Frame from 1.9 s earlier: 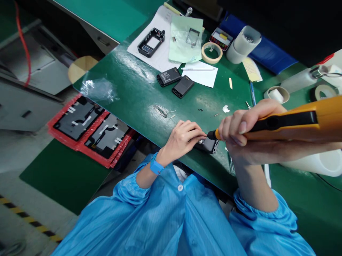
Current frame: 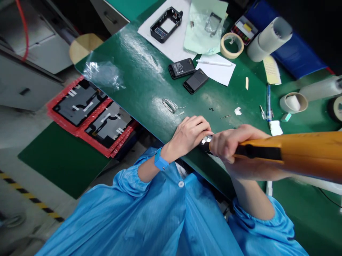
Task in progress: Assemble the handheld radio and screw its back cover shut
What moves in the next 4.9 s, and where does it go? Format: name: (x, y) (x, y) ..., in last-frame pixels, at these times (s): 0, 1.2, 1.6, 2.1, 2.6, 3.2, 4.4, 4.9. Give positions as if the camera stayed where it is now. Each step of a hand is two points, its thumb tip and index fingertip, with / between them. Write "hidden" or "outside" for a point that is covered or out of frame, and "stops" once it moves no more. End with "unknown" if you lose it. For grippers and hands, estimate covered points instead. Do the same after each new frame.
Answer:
orange electric screwdriver: (281, 152) hidden hidden outside outside outside (290, 138) (306, 138)
black handheld radio: (206, 142) (216, 147) (215, 148) (215, 148) (215, 148) (215, 148) (210, 144) (212, 145)
left hand: (212, 129)/(207, 133) (219, 148)/(208, 143) (218, 144)/(210, 142) (217, 143)/(210, 142) (217, 144)/(212, 142) (216, 142)/(214, 141) (209, 133)/(213, 132) (211, 135)/(216, 132)

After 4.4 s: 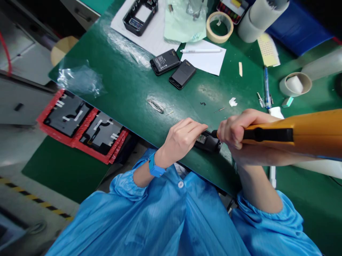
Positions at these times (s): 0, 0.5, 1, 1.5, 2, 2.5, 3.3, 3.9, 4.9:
orange electric screwdriver: (286, 136) (305, 136) hidden (337, 155) (328, 139) (318, 135) (332, 127) (281, 51) (286, 50)
left hand: (202, 130)/(207, 128) (203, 132)/(209, 128) (208, 140)/(209, 132) (208, 140)/(211, 134) (213, 156)/(215, 130) (213, 155)/(212, 133) (214, 153)/(211, 132) (200, 115)/(199, 109) (197, 100)/(198, 102)

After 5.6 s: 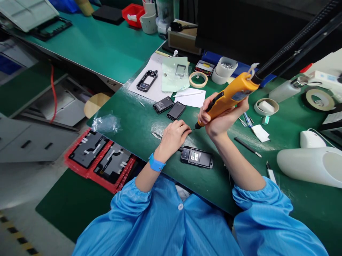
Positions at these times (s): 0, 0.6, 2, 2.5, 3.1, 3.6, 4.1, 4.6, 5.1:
orange electric screwdriver: (227, 98) (229, 98) (266, 143) (260, 151) (284, 144) (284, 149) (271, 163) (259, 165) (255, 158)
black handheld radio: (197, 157) (197, 157) (203, 160) (203, 160) (203, 157) stops
left hand: (190, 130)/(189, 132) (192, 131)/(190, 132) (208, 150)/(206, 151) (208, 150)/(204, 152) (208, 149)/(206, 149) (211, 153)/(207, 154) (208, 155)/(205, 156) stops
right hand: (262, 88)/(207, 109) (269, 91)/(208, 109) (304, 154)/(230, 153) (277, 159)/(230, 162) (332, 160)/(236, 153) outside/(240, 159) (303, 180)/(233, 171) (239, 162)/(230, 175) (272, 157)/(231, 171)

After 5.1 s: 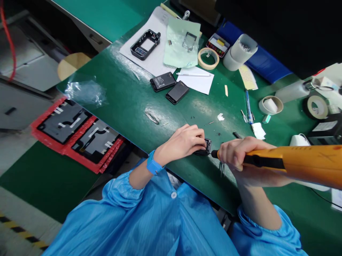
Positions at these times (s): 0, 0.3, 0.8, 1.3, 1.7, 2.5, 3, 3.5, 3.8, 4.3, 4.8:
orange electric screwdriver: (281, 161) (290, 157) (297, 161) (279, 165) (269, 168) (281, 159) (282, 159) (258, 160) (251, 161) (249, 160) (246, 92)
left hand: (205, 146)/(202, 148) (207, 150)/(202, 149) (208, 148)/(205, 151) (205, 140)/(201, 141) (203, 140)/(201, 142) (206, 149)/(199, 148) (207, 150)/(200, 150) (196, 155)/(200, 138) (196, 155)/(199, 138) (195, 155)/(199, 139) (193, 137)/(190, 129)

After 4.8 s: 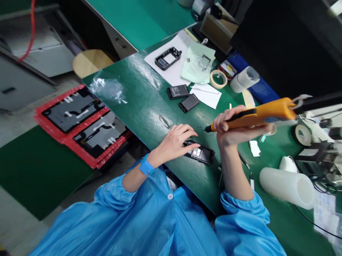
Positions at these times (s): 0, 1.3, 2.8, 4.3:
orange electric screwdriver: (254, 117) (250, 114) (288, 129) (235, 129)
left hand: (198, 146)/(196, 139) (191, 132)/(193, 133) (196, 136)/(192, 139) (199, 170)/(200, 171)
right hand: (283, 116)/(228, 120) (282, 108)/(222, 118) outside/(241, 134) (265, 133)/(206, 141)

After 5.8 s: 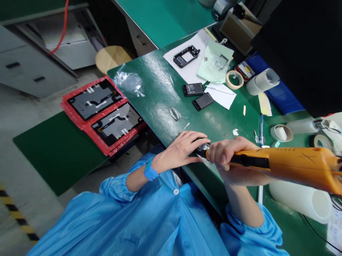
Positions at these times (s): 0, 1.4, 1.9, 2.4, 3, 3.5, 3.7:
orange electric screwdriver: (267, 161) (281, 123) (272, 93) stops
black handheld radio: (203, 151) (207, 150) (195, 140) (178, 130) (179, 133) (183, 145) hidden
plain black battery back cover: (203, 102) (203, 102) (203, 102) (202, 108) (205, 134) (186, 150) (182, 150)
left hand: (205, 160)/(209, 143) (201, 157)/(208, 139) (201, 146)/(197, 123) (173, 106)/(184, 116) (178, 105)/(188, 117) (190, 118)/(197, 132) unknown
right hand: (273, 158)/(225, 166) (323, 120)/(241, 127) (233, 103)/(227, 104) (193, 109)/(206, 98) (208, 129)/(213, 123) (189, 150)/(189, 135) (188, 153)/(190, 134)

